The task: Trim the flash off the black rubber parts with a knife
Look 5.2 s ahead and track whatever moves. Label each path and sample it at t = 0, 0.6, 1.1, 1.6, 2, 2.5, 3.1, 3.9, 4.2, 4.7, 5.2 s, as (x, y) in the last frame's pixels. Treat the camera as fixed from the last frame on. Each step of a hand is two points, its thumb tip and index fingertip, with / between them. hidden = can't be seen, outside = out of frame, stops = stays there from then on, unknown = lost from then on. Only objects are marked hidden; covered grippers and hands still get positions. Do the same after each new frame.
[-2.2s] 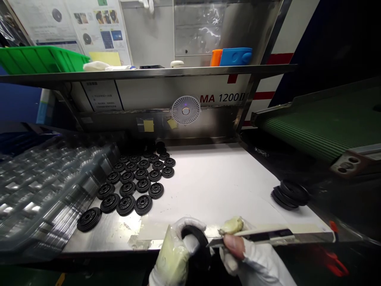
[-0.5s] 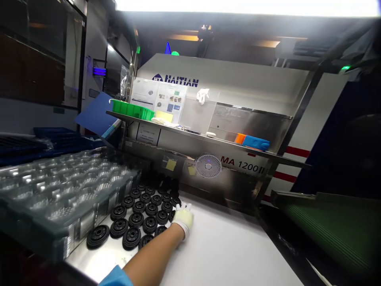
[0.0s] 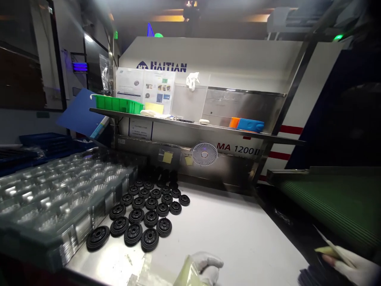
utility knife: hidden (220, 257) (210, 272) (204, 282) (204, 278) (205, 278) (203, 275) (192, 275) (197, 276) (196, 285) outside
black rubber disc: hidden (194, 265) (200, 266) (201, 262) (200, 262) (198, 261) (196, 258) (192, 254) (192, 257) (190, 278) (183, 280)

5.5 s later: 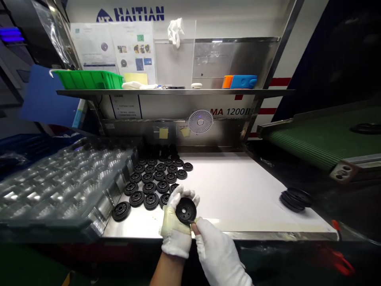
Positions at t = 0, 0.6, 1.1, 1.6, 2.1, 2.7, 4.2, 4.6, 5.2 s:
utility knife: (193, 222) (191, 217) (257, 227) (269, 255) (258, 204) (252, 195) hidden hidden (240, 192)
black rubber disc: (186, 211) (179, 202) (218, 209) (223, 230) (211, 191) (206, 195) (208, 195) (207, 195) (205, 197)
left hand: (179, 194)/(180, 188) (174, 186)/(175, 184) (211, 195)/(211, 186) (213, 206)/(215, 200) (206, 180)/(209, 181) (202, 179)/(209, 187) (197, 182)/(205, 185) (198, 182)/(202, 186) (200, 187)/(200, 187)
right hand: (197, 225)/(197, 234) (193, 220)/(192, 230) (250, 229)/(247, 224) (262, 265)/(255, 249) (254, 190)/(245, 189) (226, 188)/(222, 190) unknown

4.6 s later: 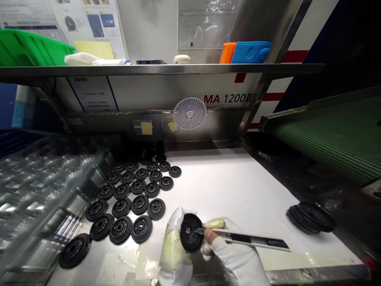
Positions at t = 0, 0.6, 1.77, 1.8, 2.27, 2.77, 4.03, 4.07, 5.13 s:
utility knife: hidden (242, 237) (235, 229) (234, 228) (245, 233) (246, 241) (265, 229) (265, 227) hidden
black rubber disc: (192, 232) (190, 232) (188, 230) (187, 228) (194, 229) (198, 233) (207, 257) (208, 259) (200, 240)
left hand: (179, 211)/(187, 212) (183, 217)/(185, 211) (175, 207)/(188, 211) (175, 206)/(188, 210) (194, 226)/(190, 216) (201, 232)/(194, 221) (212, 253)/(212, 238) (213, 255)/(213, 240) (202, 235)/(206, 223)

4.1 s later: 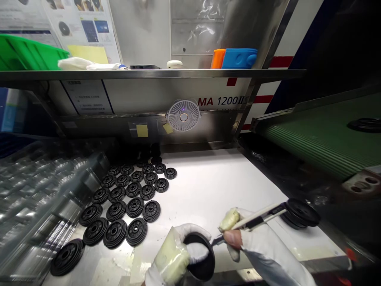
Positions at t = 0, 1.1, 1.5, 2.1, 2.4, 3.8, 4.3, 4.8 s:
utility knife: (251, 222) hidden hidden (265, 214) (253, 221) (312, 188) (326, 194) (204, 215)
black rubber disc: (199, 256) (194, 238) (191, 236) (202, 257) (204, 263) hidden (173, 163) (170, 163)
black rubber disc: (303, 211) (303, 211) (303, 211) (303, 211) (303, 211) (311, 211) (314, 210) (193, 236)
left hand: (205, 252)/(206, 238) (195, 234)/(199, 222) (191, 229)/(196, 219) (202, 245)/(206, 238) (207, 252)/(209, 243) unknown

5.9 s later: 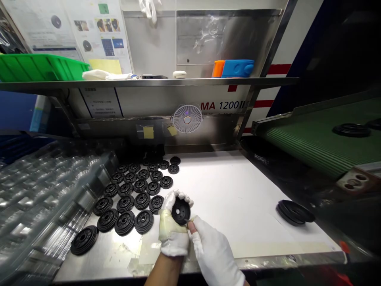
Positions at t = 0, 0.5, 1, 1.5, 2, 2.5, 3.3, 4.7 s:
utility knife: (190, 222) (191, 218) (190, 216) (183, 222) (183, 223) (183, 221) (183, 223) (205, 211)
black rubber disc: (180, 211) (181, 213) (179, 212) (177, 210) (173, 211) (172, 212) (176, 211) (175, 210)
left hand: (176, 194)/(177, 194) (178, 194)/(177, 193) (176, 195)/(177, 190) (172, 194)/(171, 192) (169, 192)/(170, 194) (168, 192)/(168, 192) (172, 195)/(174, 189) (169, 192)/(170, 192)
right hand: (193, 224)/(192, 235) (194, 222)/(193, 231) (194, 221)/(191, 229) (188, 226)/(185, 235) (186, 227)/(184, 234) (186, 225)/(184, 232) (189, 226)/(186, 233) (210, 214)/(208, 210)

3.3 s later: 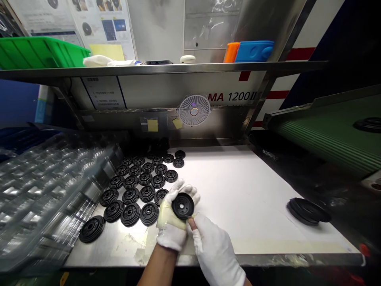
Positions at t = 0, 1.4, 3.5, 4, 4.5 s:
utility knife: (189, 218) (213, 207) (253, 192) (234, 193) (218, 194)
black rubber disc: (183, 206) (181, 204) (183, 175) stops
black rubber disc: (311, 210) (311, 210) (238, 206) (215, 214) (192, 221)
right hand: (196, 221)/(192, 228) (218, 210)/(216, 205) (241, 194)/(232, 199) unknown

